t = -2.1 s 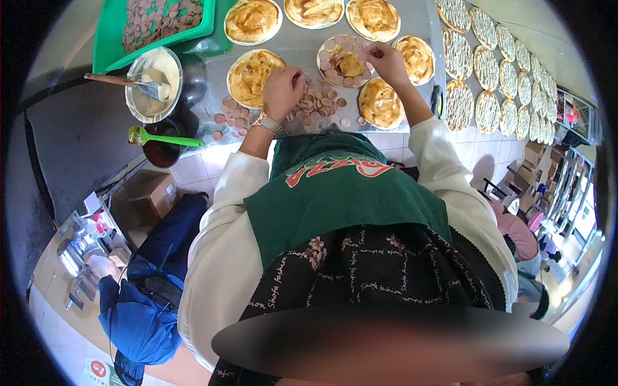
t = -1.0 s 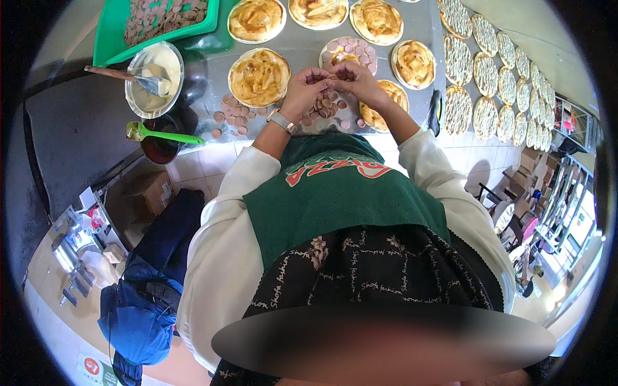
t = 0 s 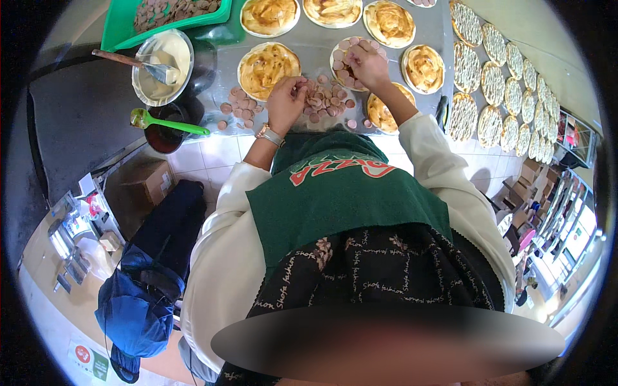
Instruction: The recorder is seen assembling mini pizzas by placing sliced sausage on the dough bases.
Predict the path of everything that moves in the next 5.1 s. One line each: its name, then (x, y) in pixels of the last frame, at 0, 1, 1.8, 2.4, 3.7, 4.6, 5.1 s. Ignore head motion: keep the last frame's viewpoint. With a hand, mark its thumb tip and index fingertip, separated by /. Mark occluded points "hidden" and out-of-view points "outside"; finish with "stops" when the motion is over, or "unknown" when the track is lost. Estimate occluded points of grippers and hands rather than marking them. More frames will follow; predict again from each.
left hand: (304, 89)/(303, 82) (308, 90)/(305, 84) (329, 86)/(327, 74) (318, 107)/(321, 100) (338, 86)/(337, 80) (315, 98)/(315, 90) (314, 103)/(316, 93)
right hand: (348, 61)/(350, 56) (342, 74)/(344, 67) (352, 73)/(353, 66) (344, 101)/(339, 94) (361, 72)/(362, 64) (340, 95)/(339, 89) (369, 57)/(369, 49)

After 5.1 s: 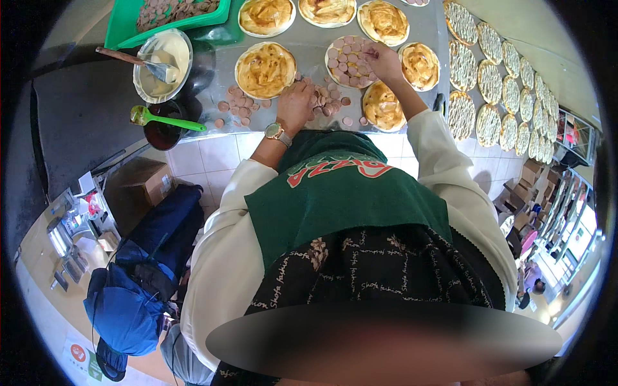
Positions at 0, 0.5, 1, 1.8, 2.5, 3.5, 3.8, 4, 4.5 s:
mini pizza with sausage slices: (351, 61) (351, 61) (351, 61) (351, 61) (351, 61) (356, 58) (378, 49) (417, 36) (440, 31)
left hand: (310, 102)/(312, 91) (316, 90)/(316, 85) (314, 95)/(313, 91) (314, 102)/(313, 98) (313, 100)/(312, 95) (316, 42)/(323, 51) (332, 27)/(342, 40) (381, 8)/(384, 20) (421, 9)/(409, 8)
right hand: (364, 56)/(363, 49) (327, 92)/(326, 85) (360, 64)/(359, 57) (339, 90)/(337, 84) (361, 61)/(358, 52) (382, 43)/(361, 50) (414, 37)/(382, 40) (449, 33)/(419, 30) (469, 38)/(444, 32)

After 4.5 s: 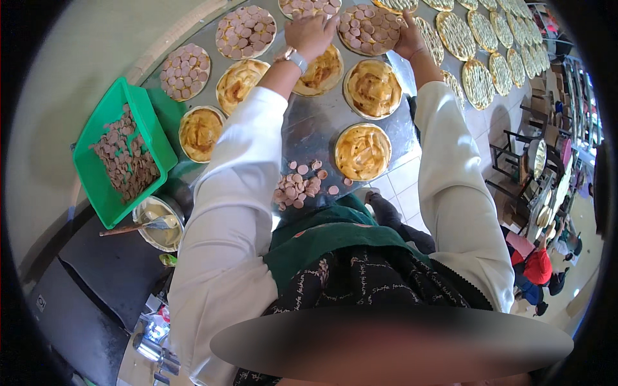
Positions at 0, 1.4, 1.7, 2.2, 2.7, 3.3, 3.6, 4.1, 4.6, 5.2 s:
mini pizza with sausage slices: (369, 30) (350, 36) (347, 38) (344, 38) (341, 51) stops
sauced mini pizza base: (319, 71) (319, 71) (319, 71) (319, 71) (305, 100) (307, 111) (305, 126) stops
left hand: (334, 18)/(323, 20) (377, 92)/(360, 83) (363, 108)/(351, 100) (287, 175)/(280, 171) (274, 207)/(269, 203) (276, 218)/(274, 215) (298, 204)/(297, 197) (298, 204)/(300, 191) (298, 203)/(302, 193) (294, 169)/(292, 165)
right hand: (405, 8)/(377, 16) (384, 12)/(367, 26) (378, 19)/(374, 30) (367, 32)/(369, 28) (316, 68)/(316, 60) (280, 84)/(283, 64) (298, 166)/(291, 153) (315, 187)/(304, 182) (306, 103)/(305, 96) (319, 98)/(320, 91)

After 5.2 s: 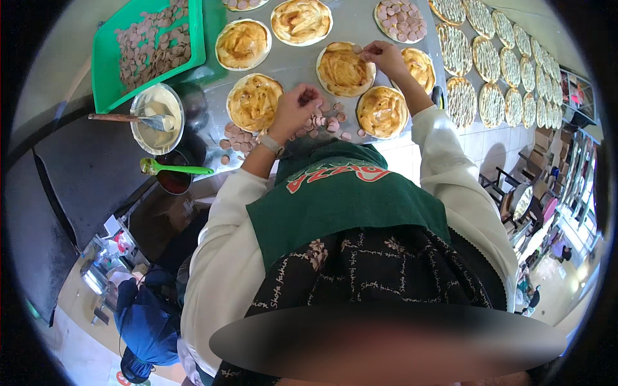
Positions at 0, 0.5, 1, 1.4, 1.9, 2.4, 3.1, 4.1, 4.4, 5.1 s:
left hand: (321, 102)/(319, 99) (348, 47)/(347, 45) (328, 64)/(326, 61) (322, 113)/(323, 107) (326, 113)/(325, 108) (331, 113)/(328, 109) (330, 109)/(329, 100) (328, 135)/(328, 128) (327, 137)/(325, 130) (325, 138)/(324, 132)
right hand: (361, 56)/(363, 52) (354, 97)/(351, 92) (337, 123)/(335, 113) (373, 71)/(373, 68) (375, 61)/(372, 62) (369, 68)/(372, 64) (369, 74)/(370, 69) (337, 129)/(330, 119) (334, 126)/(330, 117) (367, 83)/(370, 77)

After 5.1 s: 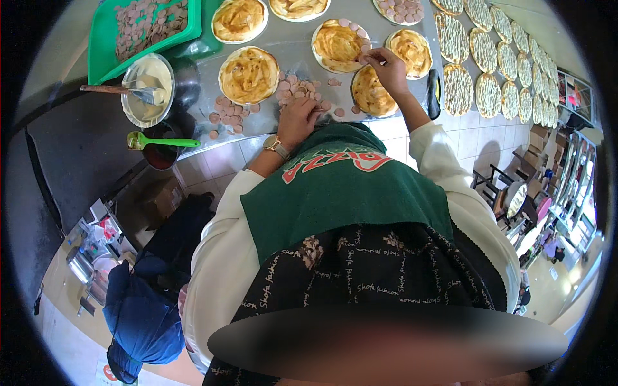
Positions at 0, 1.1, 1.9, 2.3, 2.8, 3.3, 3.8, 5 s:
left hand: (319, 113)/(318, 108) (334, 84)/(333, 77) (309, 104)/(308, 98) (308, 101)/(307, 95) (301, 103)/(300, 97) (294, 103)/(293, 97) (290, 103)/(287, 95) (289, 108)/(288, 99)
right hand: (365, 62)/(368, 55) (339, 77)/(339, 71) (325, 107)/(323, 99) (335, 64)/(335, 62) (331, 61)/(335, 58) (324, 45)/(323, 43) (305, 89)/(304, 85) (285, 86)/(289, 79)

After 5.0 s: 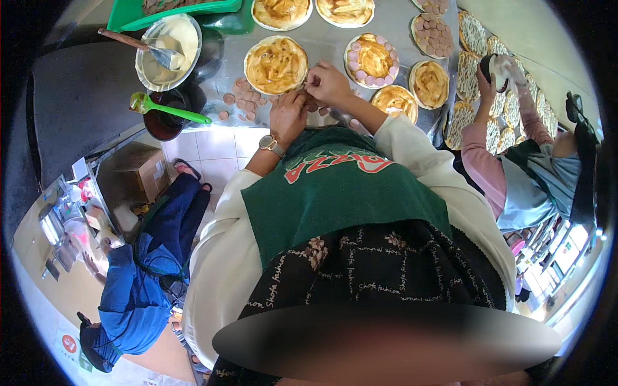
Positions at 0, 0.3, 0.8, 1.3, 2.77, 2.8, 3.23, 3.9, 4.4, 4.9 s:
left hand: (305, 108)/(306, 99) (306, 109)/(306, 98) (305, 107)/(306, 97) (304, 105)/(306, 96) (337, 83)/(335, 79) (339, 82)/(338, 77) (325, 80)/(325, 73) (306, 106)/(308, 95) (309, 107)/(307, 100) (330, 96)/(327, 92)
right hand: (306, 85)/(311, 80) (354, 43)/(355, 40) (369, 32)/(371, 29) (346, 65)/(347, 61) (356, 68)/(357, 58) (353, 72)/(353, 63) (384, 56)/(386, 53) (320, 107)/(314, 95) (374, 71)/(375, 65) (378, 65)/(382, 60)

